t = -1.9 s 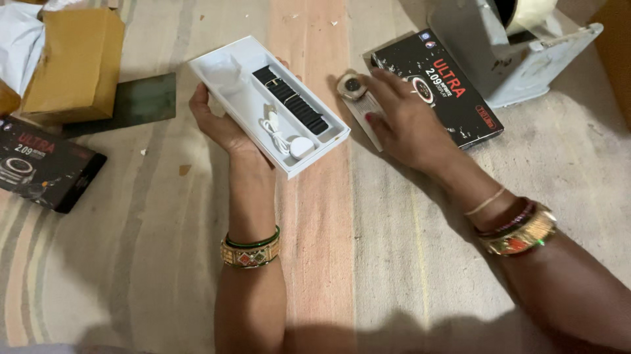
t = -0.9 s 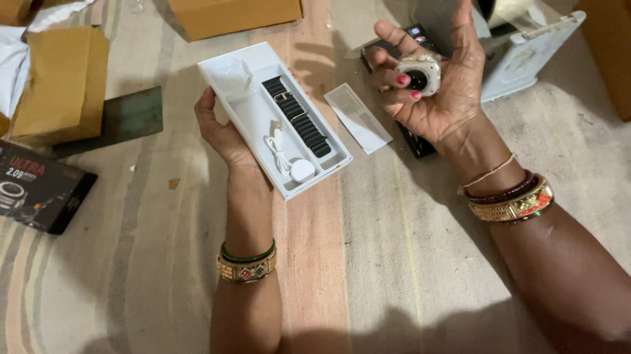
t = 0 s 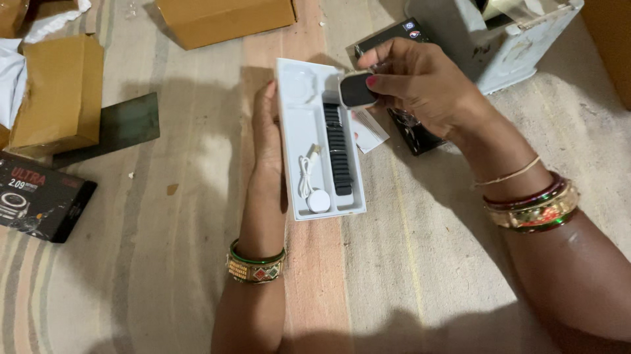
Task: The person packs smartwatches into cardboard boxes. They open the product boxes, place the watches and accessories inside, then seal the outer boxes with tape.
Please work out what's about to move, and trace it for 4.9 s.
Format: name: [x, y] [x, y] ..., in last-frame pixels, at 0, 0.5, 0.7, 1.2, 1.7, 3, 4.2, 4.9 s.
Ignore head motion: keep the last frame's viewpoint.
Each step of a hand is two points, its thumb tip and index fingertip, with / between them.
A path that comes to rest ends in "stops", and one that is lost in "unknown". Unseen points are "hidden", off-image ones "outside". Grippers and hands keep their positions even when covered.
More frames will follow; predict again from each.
white tray with black strap and charger: [319, 140] [339, 150] [342, 153] [340, 155] [290, 133] [286, 138] hidden hidden
black ULTRA smartwatch box (lid): [406, 84] [406, 84] [406, 84] [406, 84] [406, 84] [308, 106] [292, 124] [364, 54]
silver smartwatch body: [357, 89] [319, 95] [314, 101] [306, 97] [241, 93] [239, 97] hidden hidden
white paper leaflet: [368, 131] hidden hidden hidden [339, 108] [270, 114] hidden hidden
left hand: [270, 80]/[318, 77] [290, 85]/[316, 86] [285, 83]/[312, 85] [280, 82]/[310, 79] [210, 85]/[268, 75] [211, 103]/[260, 75] [229, 93]/[261, 79] [277, 79]/[252, 69]
right hand: [369, 76]/[361, 68] [337, 98]/[339, 77] [332, 114]/[327, 90] [337, 100]/[339, 99] [357, 129]/[366, 116] [331, 142]/[339, 82] [316, 192]/[294, 100] [381, 60]/[375, 68]

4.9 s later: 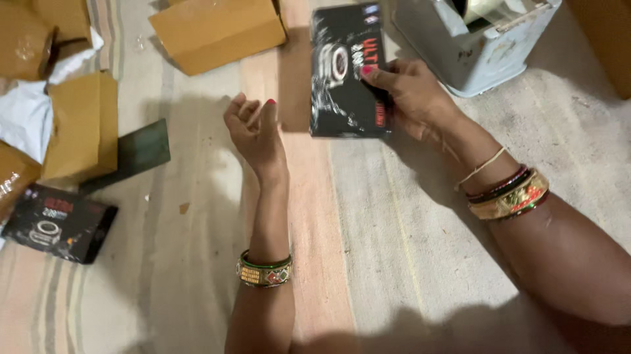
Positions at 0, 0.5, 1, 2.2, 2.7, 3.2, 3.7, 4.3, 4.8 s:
black ULTRA smartwatch box (lid): [349, 72] [367, 58] hidden [343, 107] [339, 129] [332, 133] [343, 125] stops
brown cardboard shipping box: [219, 33] outside [355, 82] [361, 152] [346, 124] [338, 122] [340, 124] [349, 122] [349, 125]
left hand: [270, 100]/[246, 92] [266, 41]/outside [346, 128]/[343, 133] [312, 156]/[284, 108] [248, 120]/[247, 109] [254, 119]/[266, 103] [269, 109]/[270, 109] [303, 149]/[301, 156] [312, 128]/[275, 93]
right hand: [367, 75]/[363, 82] [374, 64]/[375, 64] unknown

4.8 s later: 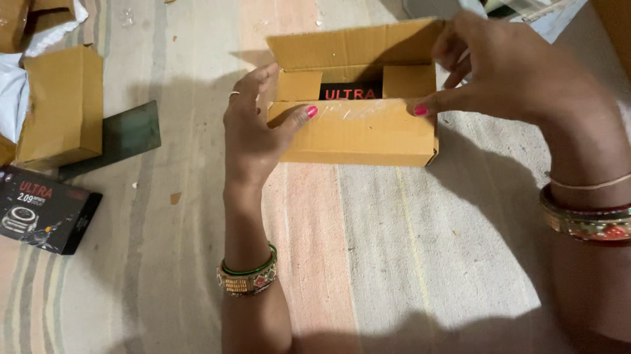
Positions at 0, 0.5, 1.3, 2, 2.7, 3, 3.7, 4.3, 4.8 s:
brown cardboard shipping box: [355, 106] [350, 109] [331, 93] [327, 95] [330, 94] [326, 95] [323, 96] [330, 93] [334, 91]
strip of clear tape: hidden hidden hidden outside [545, 4] [582, 28] [319, 82] [309, 83] [343, 83]
left hand: [313, 108]/[273, 68] [309, 106]/[270, 111] [341, 97]/[308, 66] [340, 101]/[301, 70] [322, 93]/[303, 64] [300, 90]/[283, 57] [302, 88]/[264, 65] [275, 85]/[263, 67] [256, 63]/[259, 68]
right hand: [425, 114]/[450, 57] [437, 174]/[403, 54] [371, 164]/[366, 56] outside [570, 16]/[575, 21] [589, 19]/[603, 16] [337, 83]/[341, 51] [291, 86]/[298, 21] [262, 122]/[251, 72]

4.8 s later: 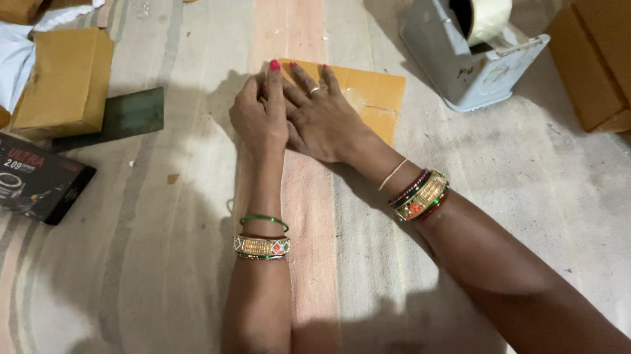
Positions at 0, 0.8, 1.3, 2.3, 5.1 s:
brown cardboard shipping box: [340, 106] [330, 108] [320, 96] [327, 105] hidden
strip of clear tape: [350, 99] [322, 96] [336, 99] [333, 93] hidden
left hand: [276, 73]/[274, 80] [284, 92]/[267, 72] [265, 107]/[258, 89] [291, 111]/[259, 82] [265, 107]/[252, 91]
right hand: [276, 123]/[270, 81] [346, 89]/[400, 58] [395, 62]/[394, 56] [330, 102]/[352, 61] outside

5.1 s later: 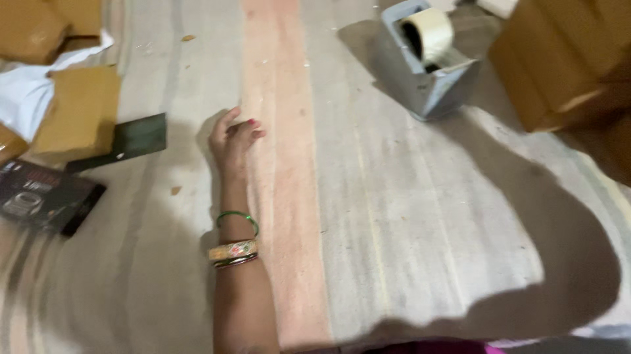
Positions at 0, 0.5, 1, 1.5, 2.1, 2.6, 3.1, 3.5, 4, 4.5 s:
black ULTRA smartwatch box (lid): [44, 195] [44, 195] [26, 207] [85, 191] [318, 105] [294, 99] [307, 83] [340, 82] [335, 80] [335, 80]
white compartment tray: hidden hidden hidden hidden hidden hidden [299, 122] [299, 122] [314, 98] [273, 117]
silver smartwatch body: hidden hidden hidden hidden hidden hidden [280, 93] [279, 96] [318, 86] [362, 75]
white charging cable: hidden hidden hidden hidden hidden hidden [300, 117] [292, 123] [313, 129] [336, 135]
orange ribbed strap piece: hidden hidden hidden hidden hidden hidden hidden [312, 124] [311, 118] [311, 110]
orange ribbed strap piece: hidden hidden hidden hidden hidden hidden hidden [308, 115] [315, 113] [324, 110]
left hand: [252, 124]/[240, 111] [239, 128]/[227, 120] [135, 165]/[63, 170] [140, 198]/[62, 209] [296, 126]/[279, 117] [286, 120]/[284, 111] [283, 118]/[290, 116] [285, 128]/[281, 123] [318, 122]/[292, 93] [261, 131]/[246, 126]
right hand: outside [289, 139]/[300, 125] [302, 166]/[305, 152] [302, 165]/[302, 152] [306, 138]/[339, 102] [305, 130]/[309, 103] [313, 111]/[316, 90] [325, 107]/[337, 79] [312, 93]/[318, 92] [343, 93]/[347, 88]

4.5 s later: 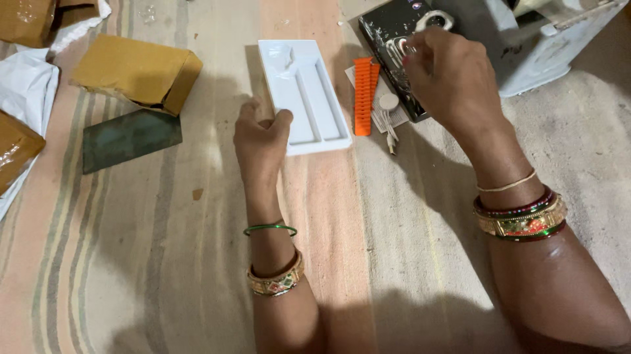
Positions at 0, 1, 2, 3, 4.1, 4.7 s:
white compartment tray: [304, 96] [350, 148] [349, 147] [355, 148] stops
white charging cable: [388, 118] [362, 114] [339, 161] stops
orange ribbed strap piece: [362, 98] [362, 98] [362, 98] [355, 109] [380, 147] [380, 147]
orange ribbed strap piece: [374, 85] [374, 85] [374, 85] [374, 85] [389, 60] [361, 129]
left hand: [290, 113]/[271, 104] [307, 133]/[305, 145] [300, 128]/[294, 140] [298, 84]/[322, 84] [289, 77]/[309, 81] [329, 98]/[324, 91]
right hand: [403, 58]/[408, 48] [359, 114]/[361, 95] [390, 78]/[393, 60] [380, 119]/[385, 95] [391, 78]/[400, 69] [386, 129]/[383, 124]

